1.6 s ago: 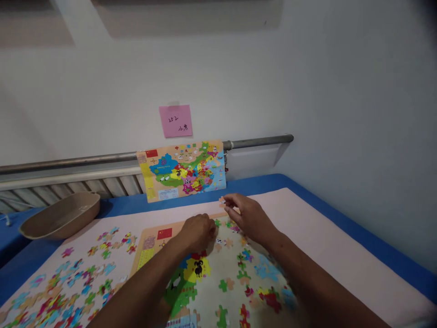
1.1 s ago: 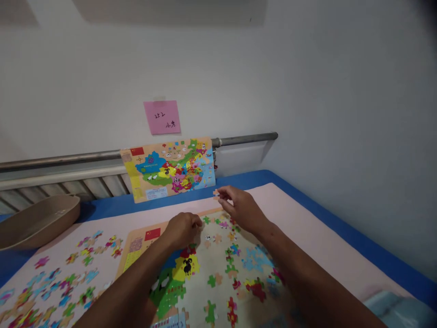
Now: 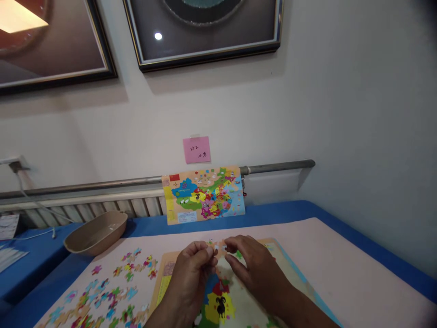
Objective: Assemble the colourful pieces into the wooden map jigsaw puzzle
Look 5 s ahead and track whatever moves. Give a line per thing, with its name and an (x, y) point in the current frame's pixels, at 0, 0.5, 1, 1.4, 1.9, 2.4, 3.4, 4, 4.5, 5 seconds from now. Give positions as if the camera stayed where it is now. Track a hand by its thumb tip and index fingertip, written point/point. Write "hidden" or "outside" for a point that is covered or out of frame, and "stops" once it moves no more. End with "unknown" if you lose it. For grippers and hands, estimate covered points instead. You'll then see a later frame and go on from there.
pale peach and white puzzle piece: (222, 246) (222, 248) (222, 248) (223, 247) (229, 239) (230, 237) (235, 232) (222, 251) (216, 259) (215, 262)
left hand: (217, 246)/(210, 251) (219, 247)/(213, 253) (220, 248)/(213, 254) (222, 247)/(214, 253) (218, 247)/(210, 252) (216, 247)/(212, 246) (220, 252)/(226, 256) (198, 267)/(208, 251) (202, 268)/(213, 260) (201, 269)/(212, 259)
right hand: (228, 253)/(225, 248) (228, 253)/(225, 247) (228, 254)/(225, 248) (230, 252)/(226, 247) (233, 247)/(229, 241) (235, 246)/(231, 239) (239, 240)/(234, 234) (230, 254)/(221, 248) (222, 264)/(215, 258) (220, 267)/(214, 261)

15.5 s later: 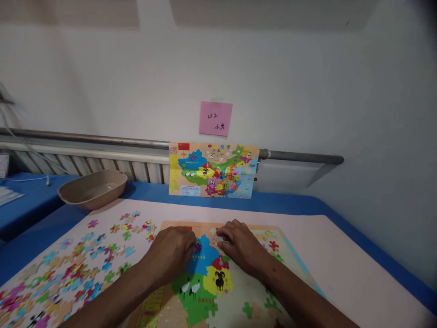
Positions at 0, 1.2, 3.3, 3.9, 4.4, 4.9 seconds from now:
left hand: (192, 244)/(189, 253) (171, 266)/(172, 277) unknown
right hand: (220, 243)/(218, 240) (224, 246)/(216, 247) (235, 250)/(226, 252) (234, 253)/(226, 257) (237, 248)/(233, 254) (237, 249)/(235, 256)

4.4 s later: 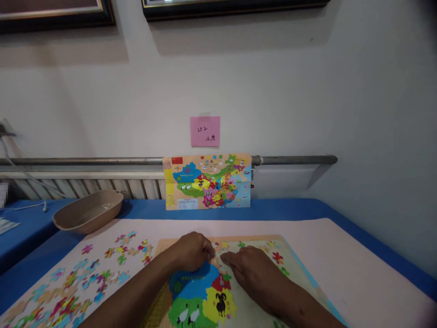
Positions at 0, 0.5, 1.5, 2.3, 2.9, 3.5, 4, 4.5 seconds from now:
peach patterned puzzle piece: (216, 244) (216, 244) (216, 244) (216, 244) (215, 245) (215, 247) (212, 239) (208, 233)
left hand: (204, 256)/(214, 261) (196, 249)/(203, 251) (187, 248)/(195, 251) (189, 251)/(196, 254) (207, 250)/(215, 252) (209, 250)/(214, 247) (207, 236)/(211, 235) (204, 232)/(208, 231)
right hand: (236, 264)/(233, 271) (236, 265)/(235, 273) (236, 267)/(234, 276) (236, 267)/(235, 275) (225, 276)/(219, 277) (228, 276)/(218, 274) (226, 275)/(220, 276) (229, 269)/(224, 272)

